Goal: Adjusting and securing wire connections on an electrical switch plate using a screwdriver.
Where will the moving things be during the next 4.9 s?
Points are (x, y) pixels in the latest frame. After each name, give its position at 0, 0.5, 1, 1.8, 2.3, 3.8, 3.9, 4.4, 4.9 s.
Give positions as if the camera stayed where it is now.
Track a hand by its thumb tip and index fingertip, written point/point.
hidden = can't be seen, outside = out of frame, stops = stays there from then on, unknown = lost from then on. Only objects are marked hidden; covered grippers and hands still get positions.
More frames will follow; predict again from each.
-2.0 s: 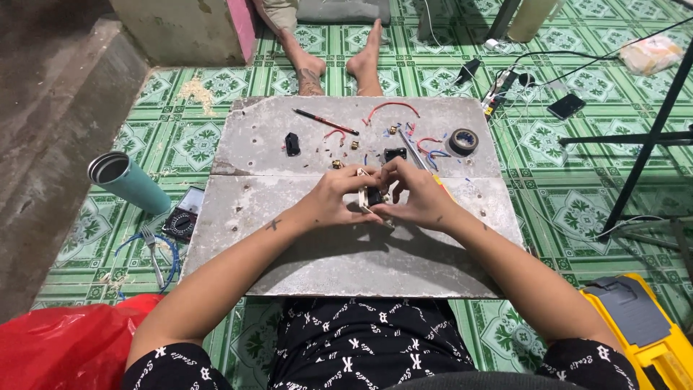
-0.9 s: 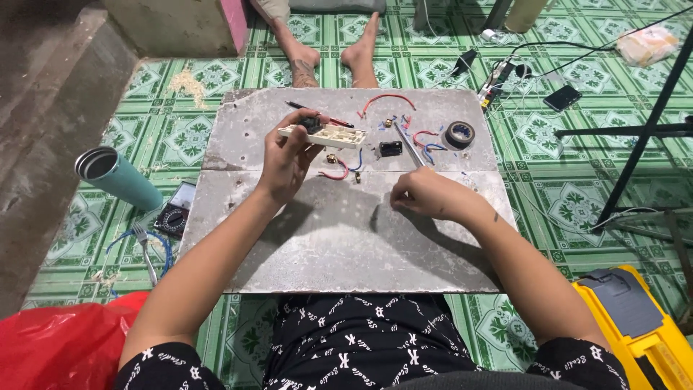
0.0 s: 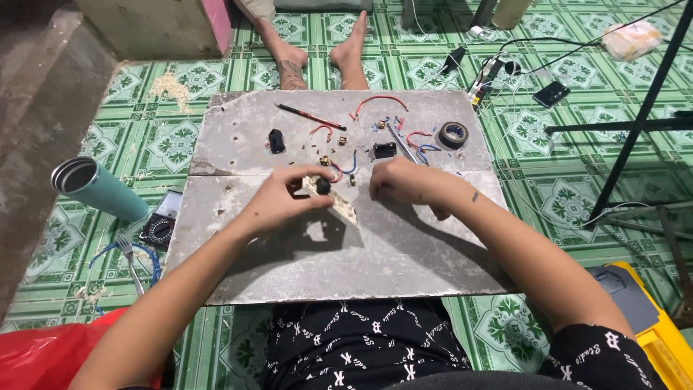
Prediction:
white switch plate with black module: (330, 199) (353, 207) (360, 208) (374, 205) (368, 203) stops
left hand: (331, 205)/(331, 182) (351, 228)/(348, 194) (354, 234)/(353, 198) (366, 236)/(368, 186) (359, 214)/(366, 189) (356, 216)/(359, 188) stops
right hand: (379, 195)/(377, 199) (368, 145)/(368, 145) (382, 143)/(380, 142) (381, 199)/(380, 198) (379, 206)/(380, 206) (374, 210)/(376, 206) (374, 210)/(376, 207) (375, 210)/(374, 211) (379, 212)/(371, 212)

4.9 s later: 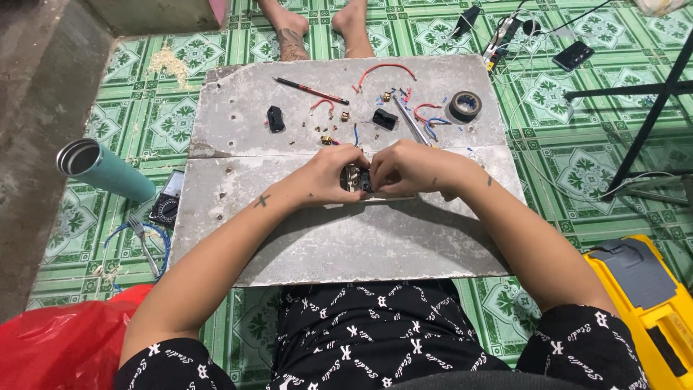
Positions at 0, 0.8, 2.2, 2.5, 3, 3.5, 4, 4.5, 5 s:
yellow and red screwdriver: (421, 139) (426, 148) (373, 124) (365, 128) (366, 134) (364, 132) (356, 124) (350, 127) (326, 117)
left hand: (361, 194)/(364, 167) (363, 195)/(367, 169) (353, 150)/(359, 137) (347, 146)/(363, 130) (335, 136)/(351, 126) (302, 98)/(303, 98) (317, 110)/(316, 110) (327, 119)/(329, 119) (321, 112)/(325, 108)
right hand: (385, 191)/(378, 191) (424, 141)/(426, 136) (394, 143)/(391, 132) (388, 145)/(386, 137) (387, 147)/(384, 139) (381, 142)/(379, 133) (372, 144)/(375, 135) (372, 148)/(372, 137) (381, 146)/(361, 125)

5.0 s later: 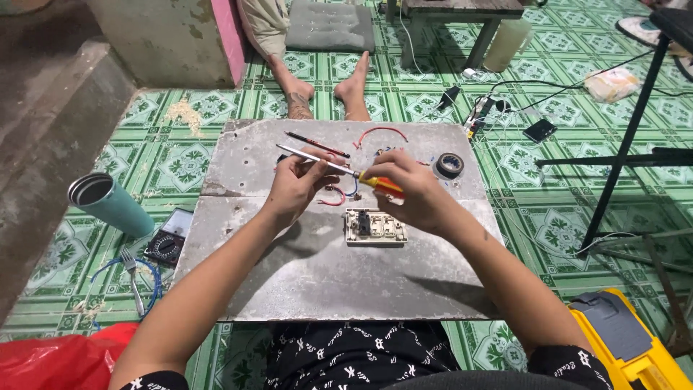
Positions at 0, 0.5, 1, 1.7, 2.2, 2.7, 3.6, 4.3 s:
yellow and red screwdriver: (351, 172) (378, 143) (375, 184) (380, 191) stops
left hand: (325, 160)/(329, 157) (336, 177)/(343, 177) (366, 231)/(370, 223) (364, 231)/(371, 223) (363, 230)/(369, 223) (363, 231)/(370, 224) (359, 239)/(369, 227) (359, 237)/(368, 224)
right hand: (378, 192)/(362, 173) (386, 135)/(402, 87) (371, 180)/(368, 162) (380, 180)/(371, 169) (382, 173)/(377, 158) (389, 173)/(378, 160) (404, 164)/(366, 145) (387, 170)/(366, 151)

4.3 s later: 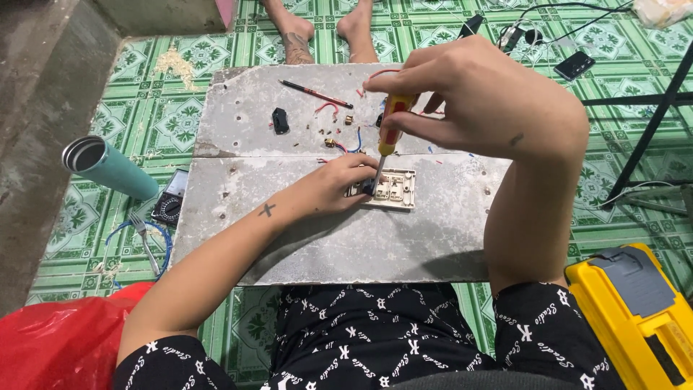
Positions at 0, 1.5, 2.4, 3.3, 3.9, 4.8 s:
left hand: (368, 198)/(377, 184) (366, 197)/(377, 169) (364, 196)/(373, 170) stops
right hand: (396, 119)/(370, 97) (393, 112)/(371, 82) (395, 106)/(360, 89) (378, 109)/(356, 79) (399, 105)/(361, 79) (389, 112)/(360, 84)

